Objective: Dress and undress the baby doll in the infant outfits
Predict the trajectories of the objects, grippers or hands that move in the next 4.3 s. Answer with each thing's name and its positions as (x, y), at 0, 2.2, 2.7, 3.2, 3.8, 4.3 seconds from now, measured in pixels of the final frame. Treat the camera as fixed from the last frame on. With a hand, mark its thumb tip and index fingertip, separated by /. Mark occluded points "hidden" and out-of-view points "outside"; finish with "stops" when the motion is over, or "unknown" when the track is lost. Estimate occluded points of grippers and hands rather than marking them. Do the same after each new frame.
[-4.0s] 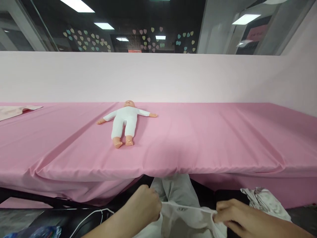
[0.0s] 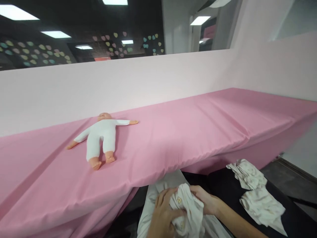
white printed baby shirt: (187, 210) hidden hidden hidden hidden (142, 112)
white printed baby pants: (248, 175) hidden hidden hidden (187, 130) (193, 130)

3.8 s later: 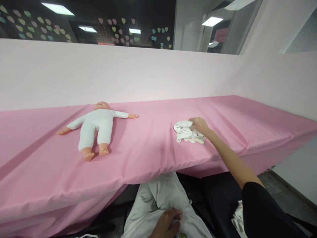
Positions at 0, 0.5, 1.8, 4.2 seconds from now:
white printed baby shirt: hidden (144, 99) (143, 114) (148, 134)
white printed baby pants: (189, 132) (195, 135) stops
left hand: (181, 230)/(187, 217) (155, 104)/(150, 94) (128, 102)/(134, 96) (132, 114)/(132, 116)
right hand: (193, 124)/(189, 121) (157, 76)/(154, 74) (157, 90)/(152, 90) (162, 115)/(162, 114)

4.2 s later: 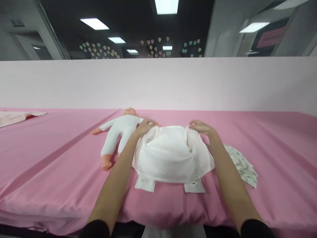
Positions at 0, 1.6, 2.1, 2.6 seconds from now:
baby doll with white cloth body: (123, 128) (128, 121) (164, 136) (163, 138)
white printed baby shirt: (172, 153) (168, 140) (168, 140) (165, 144)
left hand: (156, 123)/(155, 124) (130, 119)/(128, 119) (163, 133)/(158, 129) (159, 137)/(158, 133)

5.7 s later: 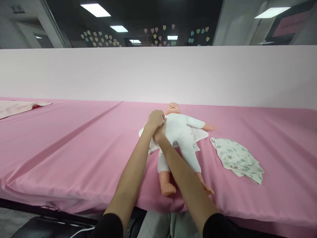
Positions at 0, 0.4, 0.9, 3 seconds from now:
white printed baby shirt: (175, 137) (170, 138) (172, 136) (165, 129)
left hand: (162, 120)/(164, 120) (150, 130)/(148, 127) (156, 120)/(157, 114) (180, 119)/(182, 110)
right hand: (151, 129)/(152, 123) (151, 126)/(153, 124) (154, 132)/(154, 124) (178, 128)/(177, 128)

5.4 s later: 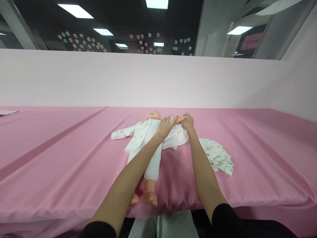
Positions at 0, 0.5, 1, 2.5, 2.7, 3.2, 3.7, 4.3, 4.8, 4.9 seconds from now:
baby doll with white cloth body: (150, 137) (149, 138) (150, 138) (151, 141) (152, 141) (151, 143) (152, 138) (153, 135) stops
left hand: (171, 124)/(177, 117) (170, 127)/(176, 123) (169, 125)/(174, 122) (142, 136)/(141, 130) (148, 141)/(145, 129) (147, 139)/(146, 130) (116, 135)/(115, 131) (145, 136)/(147, 133) (143, 137)/(143, 136) (143, 138)/(141, 135)
right hand: (181, 120)/(181, 117) (184, 121)/(182, 116) (170, 121)/(170, 118) (156, 123)/(155, 117) (152, 124)/(150, 119) (143, 132)/(138, 131) (173, 117)/(172, 109) (160, 128)/(160, 123) (205, 152)/(202, 149) (211, 156)/(206, 150)

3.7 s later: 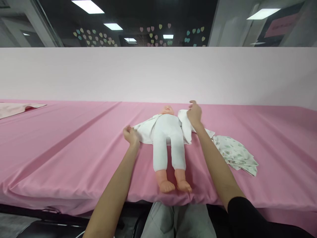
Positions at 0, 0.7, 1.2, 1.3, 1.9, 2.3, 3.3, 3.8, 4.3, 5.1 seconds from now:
white printed baby pants: (236, 153) (236, 153) (233, 152) (237, 153) outside outside (183, 228) (184, 236) outside (220, 230)
left hand: (134, 128)/(133, 124) (163, 130)/(163, 127) (161, 131)/(159, 130) (161, 132)/(157, 129) outside outside/(193, 219) outside/(181, 209) outside/(185, 213) outside (133, 115)/(140, 97)
right hand: (190, 112)/(189, 104) (177, 123)/(176, 118) (224, 149)/(220, 146) (231, 153)/(224, 147) outside/(210, 235) outside/(179, 214) (184, 232)/(182, 208) outside/(179, 216) outside outside

